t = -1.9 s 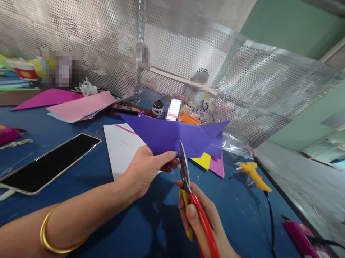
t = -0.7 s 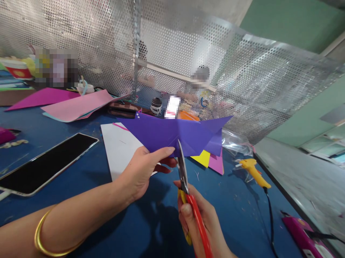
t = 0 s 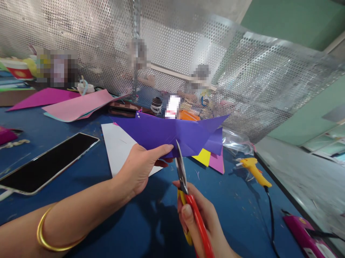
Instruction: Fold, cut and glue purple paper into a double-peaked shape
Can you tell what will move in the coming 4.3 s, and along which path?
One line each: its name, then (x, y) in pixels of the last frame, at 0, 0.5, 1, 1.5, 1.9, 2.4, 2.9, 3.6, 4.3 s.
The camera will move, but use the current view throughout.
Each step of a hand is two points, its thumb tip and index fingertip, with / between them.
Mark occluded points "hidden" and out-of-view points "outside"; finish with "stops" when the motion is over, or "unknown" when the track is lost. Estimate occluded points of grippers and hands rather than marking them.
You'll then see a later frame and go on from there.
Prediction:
large purple paper triangle: (170, 136) (171, 136) (173, 138) (173, 139) (174, 139) (180, 136) (170, 143) (160, 167) (159, 171)
red and yellow scissors: (188, 199) (188, 199) (189, 199) (191, 198) (193, 197) (195, 195) (213, 197) (210, 205) (204, 208)
left hand: (176, 145)/(173, 146) (176, 146)/(174, 145) (177, 149)/(175, 151) (178, 150)/(176, 151) (179, 149)/(176, 149) (169, 132)/(176, 158) (171, 138)/(159, 133) (170, 173)/(167, 164) (168, 173)/(168, 165)
right hand: (182, 201)/(172, 188) (185, 209)/(172, 190) (184, 204)/(172, 191) unknown

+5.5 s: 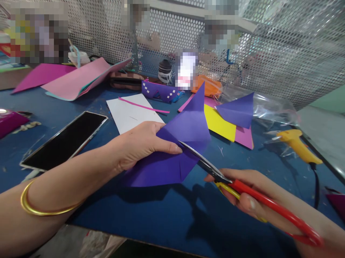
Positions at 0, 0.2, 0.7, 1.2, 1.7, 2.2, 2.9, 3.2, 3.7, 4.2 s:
left hand: (185, 152)/(183, 140) (187, 154)/(185, 143) (188, 155)/(186, 144) (188, 155)/(188, 144) (187, 152)/(187, 144) (188, 152)/(188, 143) (189, 154)/(187, 146) (189, 155)/(189, 143) (188, 154)/(189, 142) (187, 155)/(188, 145)
right hand: (240, 201)/(205, 183) (237, 205)/(209, 182) (232, 204)/(210, 196) (233, 204)/(220, 202) (234, 204)/(208, 184) (232, 206)/(206, 187) (234, 205)/(220, 203) (232, 198)/(210, 189) (232, 203)/(214, 196) (230, 201)/(219, 203)

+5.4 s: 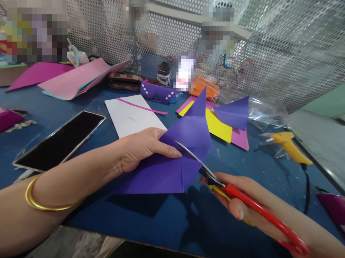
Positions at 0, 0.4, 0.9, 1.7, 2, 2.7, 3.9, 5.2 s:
large purple paper triangle: (174, 150) (174, 151) (166, 138) (181, 181) (178, 195) (185, 202) (190, 198) (187, 192)
red and yellow scissors: (227, 190) (226, 188) (251, 180) (254, 181) stops
left hand: (185, 157)/(185, 149) (186, 156)/(186, 146) (178, 141)/(173, 131) (191, 191)/(190, 175) (189, 200)/(187, 181) (189, 201)/(187, 202) (193, 192)/(190, 197) (196, 229)/(194, 202)
right hand: (235, 207)/(217, 203) (236, 210)/(207, 187) (238, 190)/(227, 168) (212, 203)/(203, 193) (209, 218)/(197, 202) (209, 211)/(201, 204) (208, 201)/(209, 210) (216, 201)/(211, 206)

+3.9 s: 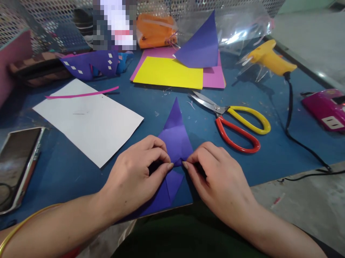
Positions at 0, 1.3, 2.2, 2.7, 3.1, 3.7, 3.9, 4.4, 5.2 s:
large purple paper triangle: (168, 166) (165, 162) (167, 160) (166, 163) (160, 163) (160, 163) (159, 162) (159, 162) (155, 164)
left hand: (170, 160)/(168, 166) (180, 189)/(176, 167) (176, 188)/(180, 164) (179, 196)/(180, 166) (177, 192)/(177, 164) (162, 198)/(171, 170) (169, 197)/(170, 171) (166, 199)/(168, 174) (181, 196)/(170, 174)
right hand: (187, 161)/(190, 168) (195, 157)/(192, 164) (197, 195)/(182, 172) (188, 203)/(181, 171) (182, 201)/(174, 172) (169, 211)/(169, 175) (177, 211)/(172, 175) (174, 209)/(169, 174) (175, 160)/(174, 166)

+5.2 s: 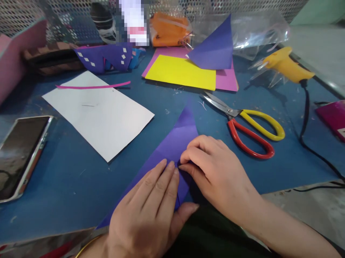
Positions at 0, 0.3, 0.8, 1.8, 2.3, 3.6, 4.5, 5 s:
large purple paper triangle: (164, 161) (163, 159) (164, 159) (171, 162) (175, 162) (174, 152) (222, 208) (206, 164)
left hand: (191, 197)/(179, 173) (180, 190)/(179, 171) (179, 190)/(184, 172) (179, 188)/(181, 170) (181, 187)/(186, 170) (172, 195)/(185, 172) unknown
right hand: (186, 159)/(183, 165) (185, 157)/(185, 168) (186, 158)/(185, 167) (191, 205)/(183, 172) (199, 201)/(194, 170) (199, 192)/(187, 166) outside/(246, 240) (207, 189)/(195, 181)

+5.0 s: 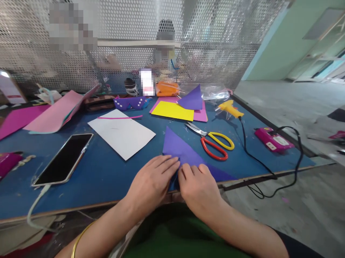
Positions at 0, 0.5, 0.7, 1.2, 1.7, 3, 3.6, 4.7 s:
left hand: (170, 172)/(180, 163) (177, 176)/(181, 166) (174, 172)/(179, 166) (166, 165)/(172, 161) (167, 165)/(172, 161) (170, 156)/(171, 157) (170, 153)/(171, 156) (164, 151)/(166, 154)
right hand: (185, 175)/(180, 174) (192, 151)/(185, 153) (181, 158)/(177, 160) (180, 157)/(177, 160) (181, 159)/(180, 162) (177, 155)/(179, 157) stops

